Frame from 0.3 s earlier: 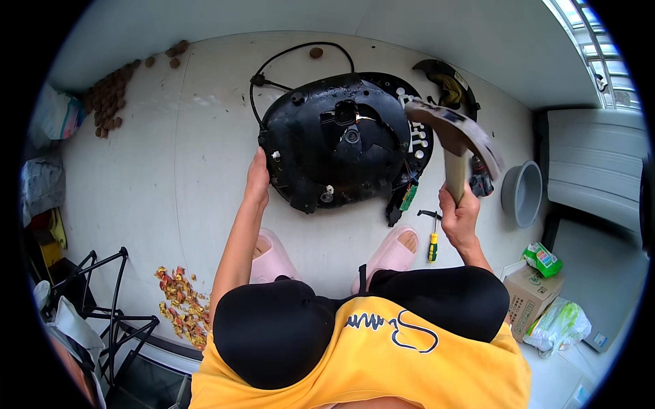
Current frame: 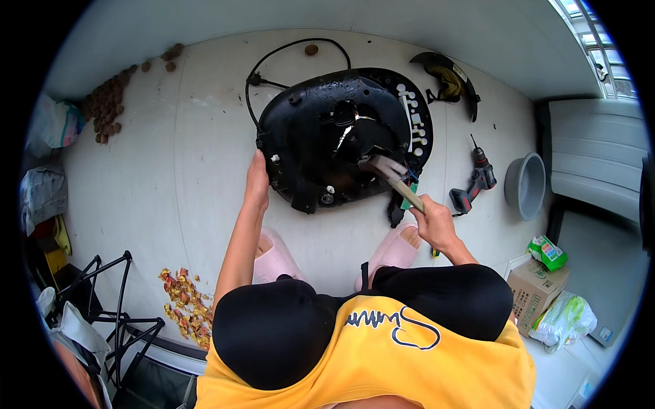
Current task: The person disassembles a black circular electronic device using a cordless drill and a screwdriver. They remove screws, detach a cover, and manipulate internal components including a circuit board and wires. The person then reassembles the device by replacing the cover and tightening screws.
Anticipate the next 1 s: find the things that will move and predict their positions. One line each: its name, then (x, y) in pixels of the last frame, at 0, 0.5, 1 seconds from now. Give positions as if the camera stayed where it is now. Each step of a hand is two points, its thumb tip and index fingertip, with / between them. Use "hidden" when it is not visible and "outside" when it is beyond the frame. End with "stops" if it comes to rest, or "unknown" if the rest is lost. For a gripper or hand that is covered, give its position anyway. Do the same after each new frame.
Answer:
claw hammer with wooden handle: (400, 185) (418, 133) (471, 112)
right hand: (415, 209)/(420, 206) (427, 156)/(433, 155) (442, 136)/(448, 136)

